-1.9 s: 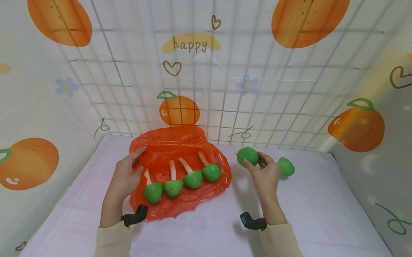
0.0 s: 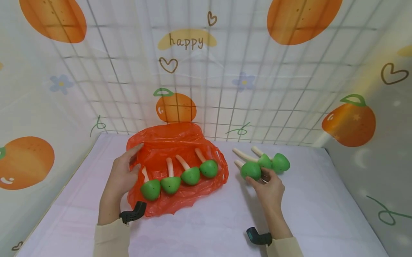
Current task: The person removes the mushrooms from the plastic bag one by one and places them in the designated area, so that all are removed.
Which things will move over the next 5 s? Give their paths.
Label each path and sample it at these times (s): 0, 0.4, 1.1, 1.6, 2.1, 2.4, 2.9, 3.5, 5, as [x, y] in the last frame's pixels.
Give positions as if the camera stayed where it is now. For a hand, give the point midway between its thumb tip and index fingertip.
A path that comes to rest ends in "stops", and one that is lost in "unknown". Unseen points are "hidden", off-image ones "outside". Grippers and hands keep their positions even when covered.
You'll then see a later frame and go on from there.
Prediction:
right hand: [265, 171] [265, 173] [267, 173] [271, 167] [266, 162] [257, 160] [238, 157] [217, 165] [206, 171]

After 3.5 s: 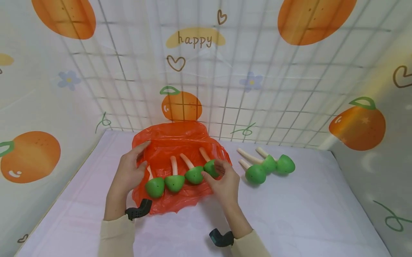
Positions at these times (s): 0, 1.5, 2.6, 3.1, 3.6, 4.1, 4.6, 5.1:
green-capped toy mushroom: [194, 173] [193, 173] [194, 173] [195, 174] [204, 166] [222, 165] [257, 157] [290, 155]
right hand: [221, 165] [210, 171] [209, 170] [210, 171] [219, 164] [237, 162] [271, 155] [304, 153]

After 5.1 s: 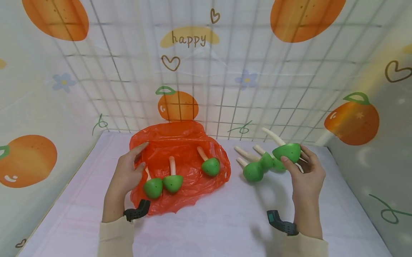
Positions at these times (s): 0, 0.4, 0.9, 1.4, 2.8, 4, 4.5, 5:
green-capped toy mushroom: [286, 151] [298, 158] [305, 165] [301, 171] [295, 175] stops
right hand: [300, 150] [311, 156] [318, 164] [314, 170] [311, 172] [282, 152] [246, 153] [215, 164]

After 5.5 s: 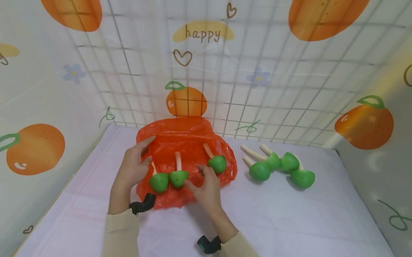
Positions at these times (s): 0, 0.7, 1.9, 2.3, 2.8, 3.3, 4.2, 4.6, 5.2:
green-capped toy mushroom: [179, 177] [179, 177] [187, 172] [197, 167] [212, 164] [248, 156] [281, 163] [282, 168] [286, 172]
right hand: [204, 172] [193, 175] [203, 168] [213, 163] [227, 161] [263, 153] [296, 160] [296, 164] [299, 167]

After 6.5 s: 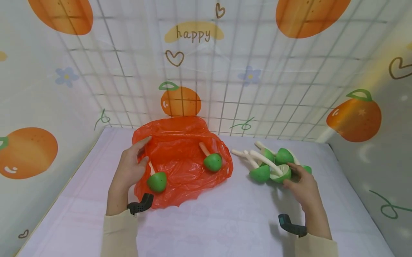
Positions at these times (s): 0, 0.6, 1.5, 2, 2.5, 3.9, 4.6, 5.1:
green-capped toy mushroom: [212, 161] [212, 161] [212, 161] [212, 161] [212, 161] [212, 159] [212, 162] [226, 165]
right hand: [297, 171] [296, 172] [280, 155] [243, 156] [230, 159] [227, 156] [228, 158] [241, 161]

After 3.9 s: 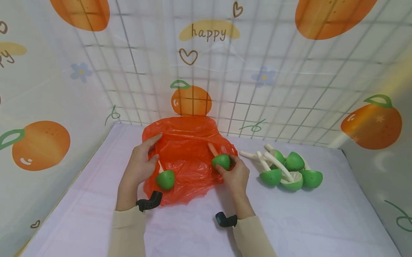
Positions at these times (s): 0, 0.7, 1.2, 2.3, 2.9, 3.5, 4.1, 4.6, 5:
green-capped toy mushroom: [221, 161] [222, 164] [236, 168] [279, 188] [278, 191] stops
right hand: [236, 158] [237, 161] [251, 164] [292, 183] [291, 185] [293, 187] [261, 171] [211, 170] [191, 174]

